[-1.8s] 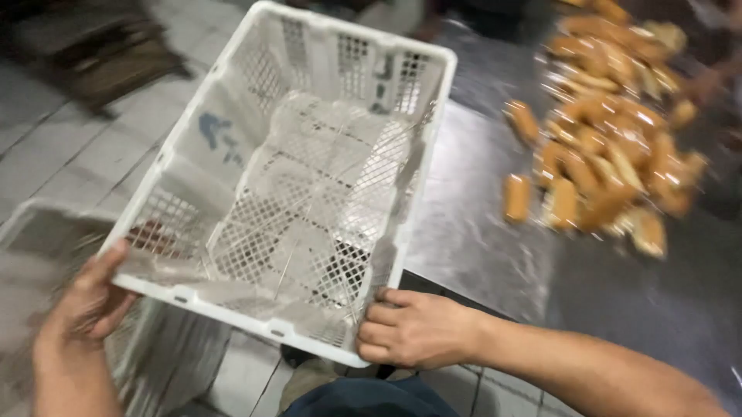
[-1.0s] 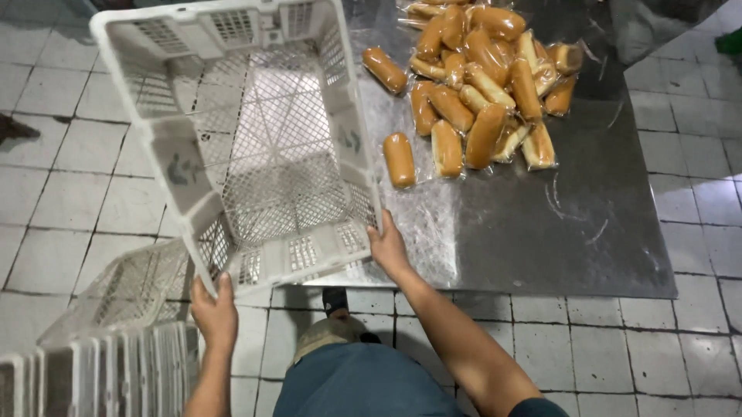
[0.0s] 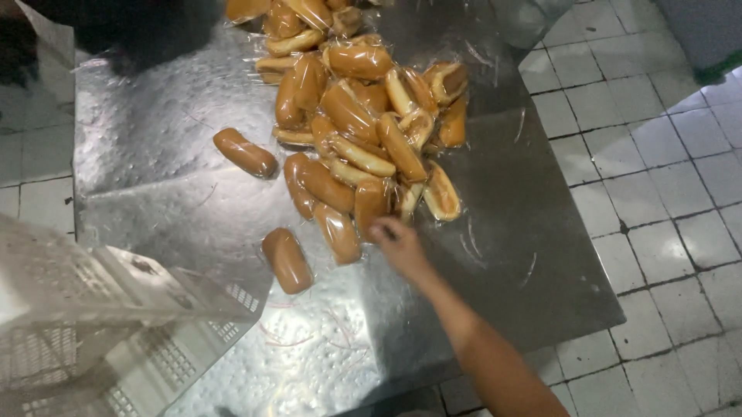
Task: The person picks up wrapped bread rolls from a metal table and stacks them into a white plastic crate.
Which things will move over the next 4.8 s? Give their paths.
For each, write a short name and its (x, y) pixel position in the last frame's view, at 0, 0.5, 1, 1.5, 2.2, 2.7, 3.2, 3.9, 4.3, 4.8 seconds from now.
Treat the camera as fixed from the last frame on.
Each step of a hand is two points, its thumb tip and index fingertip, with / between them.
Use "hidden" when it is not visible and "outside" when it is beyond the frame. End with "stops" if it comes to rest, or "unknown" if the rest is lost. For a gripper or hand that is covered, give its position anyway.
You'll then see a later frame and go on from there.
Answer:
white plastic crate: (104, 330) (68, 328) stops
wrapped bread roll: (337, 234) (337, 234) (335, 311) (327, 333) (283, 344) (296, 325) (299, 330) outside (58, 401) (67, 397)
wrapped bread roll: (371, 208) (371, 208) (371, 208) (379, 347) (304, 346) (315, 327) (317, 331) outside (80, 387) (78, 389)
wrapped bread roll: (328, 186) (342, 193) (348, 288) (334, 303) (334, 303) (338, 340) (345, 336) outside (93, 388) (91, 384)
wrapped bread roll: (408, 199) (408, 199) (422, 268) (422, 269) (422, 269) (422, 269) (402, 333) (224, 398) (122, 354) (128, 355)
wrapped bread roll: (363, 156) (355, 152) (357, 225) stops
wrapped bread roll: (300, 184) (303, 172) (313, 236) stops
wrapped bread roll: (401, 148) (390, 155) (401, 217) stops
wrapped bread roll: (441, 191) (441, 191) (480, 231) stops
left hand: (273, 387)/(255, 380) (357, 164)/(332, 158) (348, 282)/(321, 265) (359, 387)/(338, 350) (315, 359)/(280, 343) (343, 337)/(297, 327) (347, 337)/(294, 328) outside (95, 405)/(44, 403) (120, 394)/(90, 382)
right hand: (371, 226)/(375, 217) (391, 138)/(410, 136) (427, 246)/(453, 228) (358, 393)/(383, 339) (323, 355)/(325, 334) (361, 333)/(367, 311) (405, 355)/(420, 325) outside/(231, 364) (117, 373)/(134, 337) (123, 387)/(139, 357)

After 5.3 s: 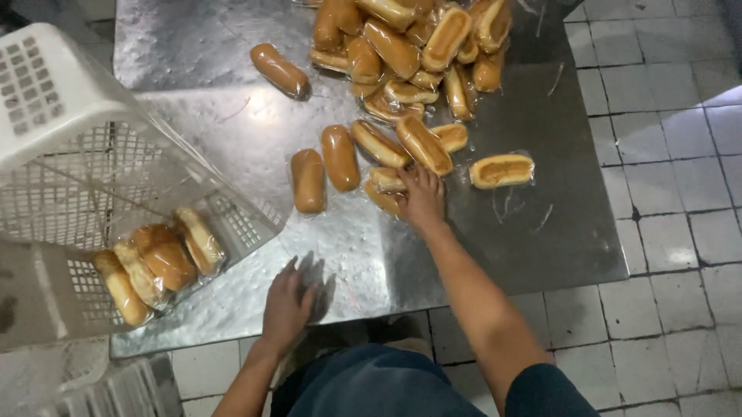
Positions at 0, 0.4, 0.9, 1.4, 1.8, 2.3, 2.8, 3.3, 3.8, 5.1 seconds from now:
wrapped bread roll: (141, 276) (141, 276) (129, 264) (133, 260) (141, 269) stops
wrapped bread roll: (166, 257) (161, 252) (150, 248) (154, 245) (162, 256) stops
wrapped bread roll: (201, 240) (201, 240) (190, 233) (177, 234) (188, 241) stops
wrapped bread roll: (392, 180) (413, 189) (418, 188) (418, 188) (418, 188) (438, 227) (342, 237) (314, 250) (311, 253) (177, 210)
wrapped bread roll: (386, 197) (386, 197) (386, 197) (386, 197) (386, 197) (386, 197) (367, 229) (327, 252) (328, 258) (204, 206)
wrapped bread roll: (379, 144) (379, 144) (379, 144) (379, 144) (379, 144) (379, 144) (379, 144) (391, 175) (395, 217) (216, 205)
left hand: (311, 283)/(301, 261) (213, 251)/(188, 232) (183, 276)/(163, 249) (181, 269)/(161, 247) (224, 299)/(201, 275) (422, 252)/(388, 217) (368, 227)/(343, 231) (350, 256)/(305, 251) (346, 260)/(299, 253) (201, 211)/(161, 192)
right hand: (400, 197)/(402, 170) (410, 201)/(420, 175) (186, 258)/(205, 234) (176, 258)/(171, 234) (342, 221)/(347, 196) (416, 203)/(423, 190) (378, 242)/(378, 228) (414, 188)/(414, 170) (411, 221)/(423, 206) (226, 232)/(234, 200)

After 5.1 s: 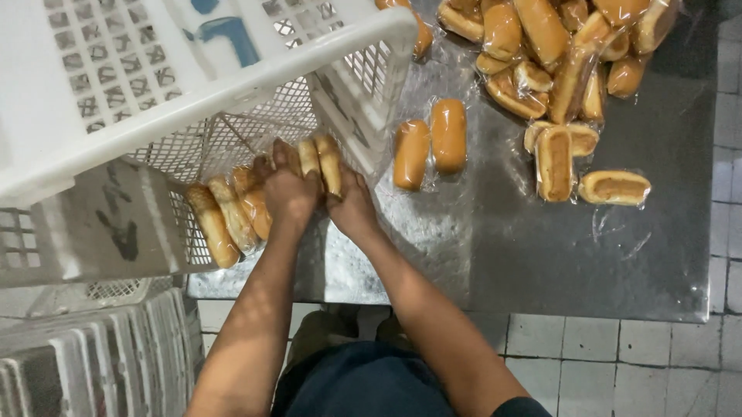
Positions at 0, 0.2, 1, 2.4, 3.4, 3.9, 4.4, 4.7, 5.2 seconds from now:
wrapped bread roll: (308, 162) (309, 162) (311, 161) (309, 185) stops
wrapped bread roll: (449, 136) (449, 136) (449, 136) (444, 196) (410, 233) (425, 223) stops
wrapped bread roll: (554, 163) (554, 163) (554, 163) (554, 163) (433, 252) (454, 225) (457, 225) stops
wrapped bread roll: (614, 188) (614, 188) (614, 188) (611, 200) (487, 227) (466, 248) stops
wrapped bread roll: (568, 139) (568, 139) (568, 139) (568, 139) (568, 139) (568, 139) (551, 162) (543, 169) (487, 246)
left hand: (315, 170)/(275, 140) (306, 174)/(282, 144) (305, 175)/(286, 155) (472, 213)/(434, 199) (445, 241)/(392, 233) (485, 234)/(410, 217) (484, 235)/(411, 218) stops
right hand: (329, 196)/(341, 163) (334, 191)/(341, 160) (325, 204)/(321, 193) (610, 219)/(626, 190) (481, 238)/(501, 214) (480, 236)/(477, 215) (530, 206)/(540, 187) (536, 188)/(561, 180) (489, 262)/(505, 222)

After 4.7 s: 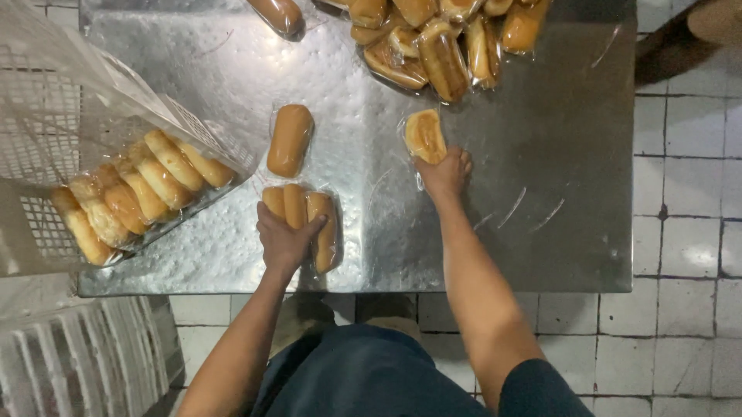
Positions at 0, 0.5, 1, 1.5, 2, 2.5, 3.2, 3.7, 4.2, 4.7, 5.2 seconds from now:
wrapped bread roll: (275, 207) (275, 209) (262, 238) outside outside (28, 195) (46, 224) stops
wrapped bread roll: (296, 208) (296, 210) (285, 238) outside (29, 193) (61, 185) (67, 204) stops
wrapped bread roll: (321, 231) (324, 231) (305, 252) (18, 223) (74, 190) (85, 186) (94, 189) stops
wrapped bread roll: (427, 139) (358, 225) (331, 246) (70, 199) (109, 170) (103, 167) (120, 174) stops
wrapped bread roll: (290, 140) (290, 140) (290, 140) (290, 140) (290, 140) (290, 140) (295, 132) (307, 146) (327, 135) (311, 138) (276, 169)
wrapped bread roll: hidden hidden hidden hidden hidden hidden (444, 87) (430, 123) (373, 127) (341, 125) (303, 158)
wrapped bread roll: hidden hidden hidden hidden hidden hidden outside outside outside (446, 19) (402, 146)
left hand: (324, 216)/(261, 203) (321, 216)/(261, 206) (292, 253)/(254, 236) outside (54, 191)/(5, 171) (74, 183)/(49, 165) (302, 168)/(278, 139) (331, 162)/(296, 146) (348, 136)/(320, 137) (358, 142)/(308, 141) (319, 174)/(266, 169)
right hand: (418, 160)/(446, 149) (353, 241)/(376, 198) (306, 256)/(338, 216) (0, 239)/(68, 155) (82, 181)/(101, 132) (78, 178)/(89, 144) (400, 142)/(428, 115) (429, 140)/(433, 123) (367, 152)/(386, 129) (417, 69)/(450, 48) (412, 149)/(433, 129)

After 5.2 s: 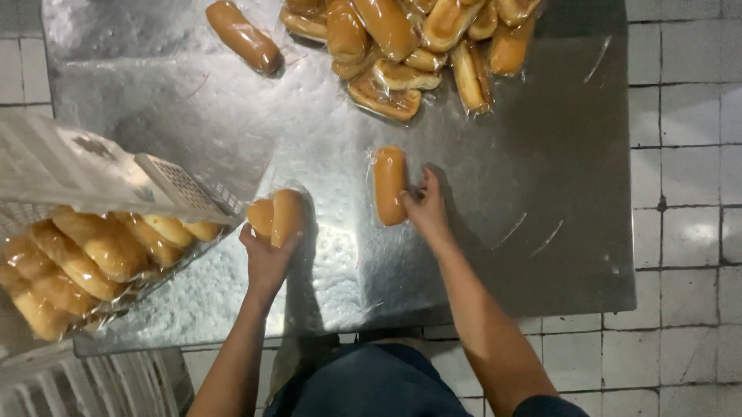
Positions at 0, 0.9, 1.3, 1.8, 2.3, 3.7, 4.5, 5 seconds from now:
wrapped bread roll: (262, 219) (266, 247) (274, 233) (271, 226) (202, 283) (84, 217) (84, 218) (118, 208)
wrapped bread roll: (286, 218) (303, 230) (301, 226) (297, 228) (229, 279) (134, 208) (129, 208) (162, 202)
wrapped bread roll: (390, 185) (357, 224) (357, 224) (354, 216) (275, 275) (139, 195) (134, 204) (161, 190)
left hand: (305, 229)/(251, 224) (271, 265)/(250, 242) (276, 250)/(259, 237) (307, 247)/(260, 228) (238, 305)/(192, 286) (96, 222)/(64, 210) (80, 212)/(49, 195) (142, 199)/(119, 172)
right hand: (399, 191)/(420, 167) (314, 273)/(320, 236) (301, 260)/(320, 227) (340, 251)/(360, 210) (261, 308)/(279, 266) (144, 255)/(155, 242) (139, 269)/(145, 254) (167, 242)/(182, 222)

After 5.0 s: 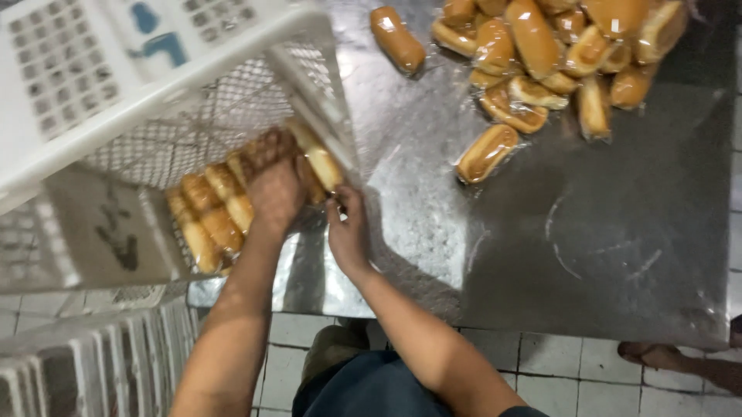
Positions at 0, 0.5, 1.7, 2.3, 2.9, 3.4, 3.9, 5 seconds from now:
wrapped bread roll: (299, 171) (274, 167) stops
wrapped bread roll: (318, 156) (298, 159) stops
wrapped bread roll: hidden hidden (440, 213) (409, 285) (443, 290) (447, 278) (441, 292) (463, 359)
left hand: (303, 161)/(285, 135) (448, 194)/(439, 166) (430, 210)/(387, 208) (395, 252)/(395, 229) (404, 296)/(413, 295) (420, 258)/(426, 253) (433, 277)/(441, 263) (486, 319)/(505, 318)
right hand: (329, 202)/(340, 187) (496, 198)/(498, 189) (457, 223)/(475, 185) (419, 273)/(443, 214) (476, 298)/(473, 297) (435, 292)/(455, 270) (443, 264)/(447, 262) (462, 340)/(463, 321)

